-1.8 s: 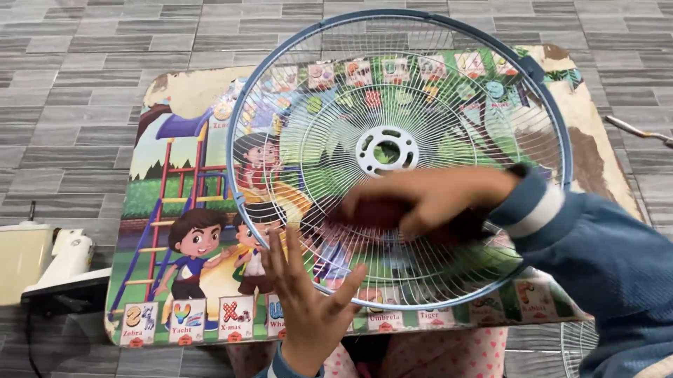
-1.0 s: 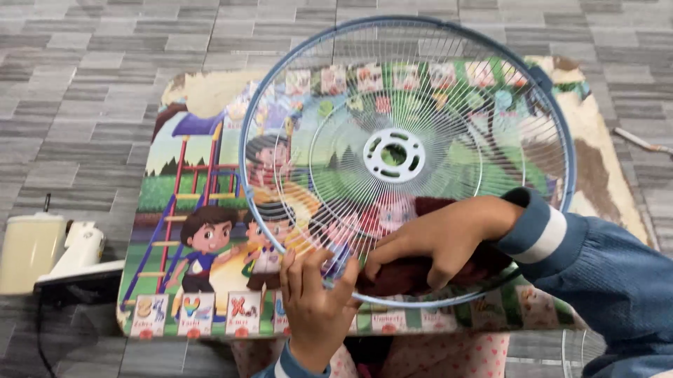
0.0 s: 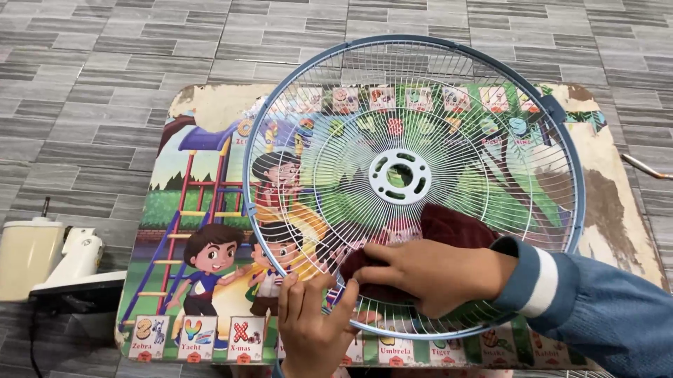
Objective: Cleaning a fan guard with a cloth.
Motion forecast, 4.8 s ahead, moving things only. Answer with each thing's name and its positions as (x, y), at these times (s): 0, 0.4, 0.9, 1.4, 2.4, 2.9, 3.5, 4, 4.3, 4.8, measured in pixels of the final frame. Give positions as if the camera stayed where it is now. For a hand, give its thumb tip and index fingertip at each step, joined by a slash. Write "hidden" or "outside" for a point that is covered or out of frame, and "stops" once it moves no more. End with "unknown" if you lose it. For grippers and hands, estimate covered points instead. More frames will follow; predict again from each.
blue wire fan guard: (402, 177) (398, 179) (398, 180) (397, 181) (389, 184) (396, 180) (399, 187) (396, 183) (393, 181) (384, 182)
dark maroon cloth: (431, 247) (430, 269) (418, 215) (410, 289) (409, 294) (395, 207) (421, 292) (402, 195) (431, 246) (414, 201)
left hand: (370, 302)/(353, 283) (375, 309)/(358, 287) (376, 307)/(372, 283) (358, 298)/(373, 282) (356, 289)/(370, 277) (368, 293)/(375, 280) (357, 301)/(371, 283) (366, 302)/(368, 274) (375, 304)/(367, 271) (312, 304)/(340, 272)
right hand: (425, 298)/(363, 278) (470, 273)/(391, 273) (396, 252)/(349, 236) (424, 305)/(354, 286) (425, 322)/(366, 303) (413, 227)/(371, 195) (422, 330)/(373, 303) (416, 207)/(378, 183) (413, 288)/(369, 259) (425, 213)/(380, 175)

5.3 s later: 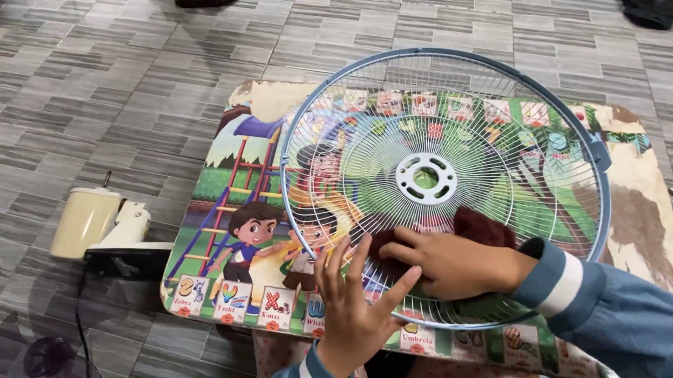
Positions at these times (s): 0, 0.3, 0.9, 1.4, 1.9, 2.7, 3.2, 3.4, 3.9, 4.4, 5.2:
dark maroon cloth: (447, 239) (464, 286) (456, 234) (469, 277) (449, 212) (437, 228) (445, 292) (455, 253) (539, 140) (448, 265) (544, 229)
left hand: (412, 307)/(417, 270) (415, 305)/(417, 272) (406, 302)/(417, 269) (418, 303)/(417, 271) (416, 306)/(413, 270) (420, 305)/(412, 272) (412, 300)/(406, 273) (416, 308)/(405, 276) (419, 309)/(403, 271) (418, 309)/(401, 272) (420, 315)/(412, 280)
right hand: (426, 283)/(386, 249) (472, 288)/(401, 284) (429, 275)/(391, 243) (481, 286)/(410, 274) (421, 239)/(387, 209) (405, 244)/(380, 222) (441, 287)/(401, 275) (458, 215)/(436, 192) (612, 69)/(610, 28) (452, 244)/(430, 234) (555, 225)/(550, 221)

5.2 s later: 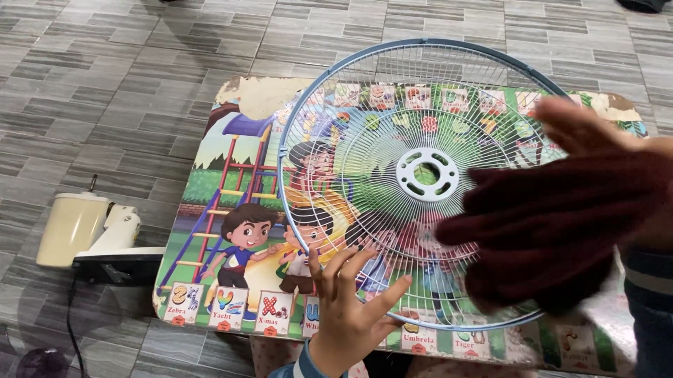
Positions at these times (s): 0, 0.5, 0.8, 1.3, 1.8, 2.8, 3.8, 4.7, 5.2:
blue wire fan guard: (429, 175) (430, 175) (433, 175) (435, 177) (439, 177) (442, 180) (442, 179) (443, 181) (446, 187)
dark maroon cloth: (547, 226) (478, 221) (452, 226) (447, 304) (443, 233) (440, 234) (446, 230) (448, 219) (459, 296)
left hand: (420, 315)/(410, 279) (418, 313)/(413, 284) (418, 313)/(413, 283) (408, 301)/(403, 279) (413, 305)/(402, 285) (400, 307)/(404, 291) (396, 310)/(407, 288) (413, 307)/(407, 283) (421, 308)/(405, 291)
right hand: (558, 221)/(553, 216) (448, 216)/(433, 167) (413, 241)/(379, 205) (442, 300)/(378, 282) (418, 241)/(381, 209) (410, 245)/(376, 216) (421, 245)/(390, 222) (429, 228)/(388, 199) (461, 284)/(395, 265)

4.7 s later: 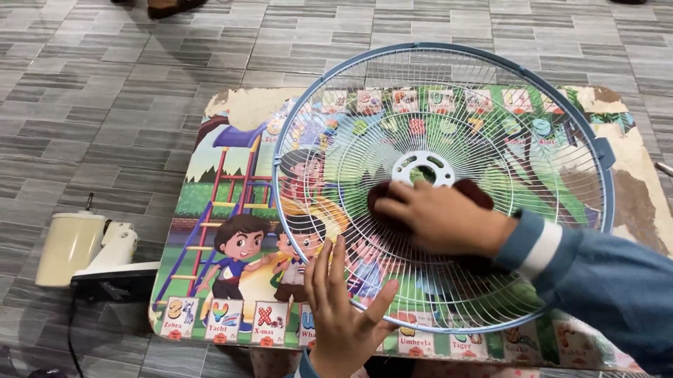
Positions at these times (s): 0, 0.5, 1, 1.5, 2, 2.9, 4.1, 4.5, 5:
dark maroon cloth: (436, 215) (447, 290) (426, 239) (457, 263) (436, 245) (426, 246) (444, 307) (436, 211) (460, 274)
left hand: (406, 304)/(395, 280) (412, 304)/(392, 288) (412, 303)/(403, 274) (422, 310)/(398, 284) (416, 299)/(398, 272) (416, 303)/(399, 274) (417, 320)/(407, 273) (435, 349)/(421, 292) (437, 317)/(421, 281)
right hand: (419, 225)/(377, 199) (449, 278)/(385, 264) (409, 262)/(375, 234) (441, 251)/(373, 217) (403, 272)/(382, 247) (399, 276)/(370, 243) (422, 315)/(364, 297) (423, 221)/(398, 179) (406, 308)/(353, 273)

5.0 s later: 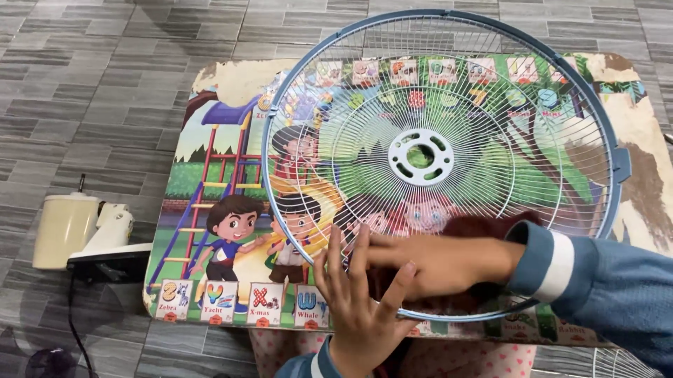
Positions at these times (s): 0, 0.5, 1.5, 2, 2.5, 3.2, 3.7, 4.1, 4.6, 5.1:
dark maroon cloth: (457, 257) (447, 190) (437, 191) (457, 255) (452, 199) (436, 296) (445, 179) (459, 266) (428, 227) (320, 131)
left hand: (433, 300)/(416, 265) (420, 274)/(424, 277) (429, 283)/(420, 279) (427, 284)/(389, 255) (428, 284)/(419, 289) (412, 289)/(396, 275) (439, 324)/(430, 274) (429, 293)/(396, 258) (390, 288)/(398, 173) (284, 90)/(308, 51)
right hand: (401, 292)/(347, 257) (444, 186)/(411, 148) (430, 183)/(383, 153) (408, 297)/(370, 274) (432, 187)/(388, 153) (462, 298)/(383, 285) (410, 202)/(380, 168) (420, 314)/(371, 275) (468, 239)/(423, 182) (582, 107)/(610, 96)

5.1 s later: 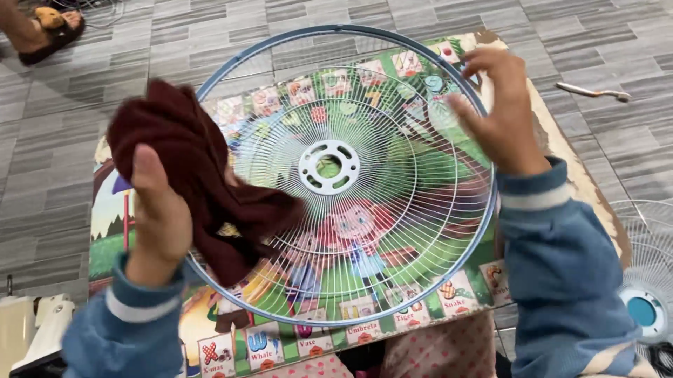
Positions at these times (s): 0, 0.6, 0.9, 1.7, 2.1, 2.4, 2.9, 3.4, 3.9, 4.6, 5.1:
blue wire fan guard: (331, 168) (330, 164) (333, 171) (323, 173) (327, 173) (325, 173) (319, 171) (318, 177) (317, 171) (317, 174) (322, 175)
dark maroon cloth: (200, 178) (292, 226) (329, 258) (297, 206) (320, 256) (353, 291) (319, 221) (370, 293) (334, 205) (360, 255) (295, 206)
left hand: (138, 152)/(165, 106) (372, 262)/(371, 236) (390, 328)/(403, 284) (367, 205)/(365, 188) (407, 284)/(410, 273) (399, 278)/(428, 264) (390, 229)/(395, 210) (437, 259)/(453, 261) (394, 204)/(395, 187) (426, 306)/(447, 248) (387, 184)/(368, 174)
right hand: (445, 96)/(465, 81) (479, 119)/(484, 76) (484, 123)/(501, 111) (463, 138)/(458, 99) (472, 130)/(488, 125) (471, 135)/(480, 122) (467, 137)/(482, 126) (464, 144)/(483, 131) (463, 143)/(482, 132) (465, 138)/(476, 97) (463, 142)/(457, 93)

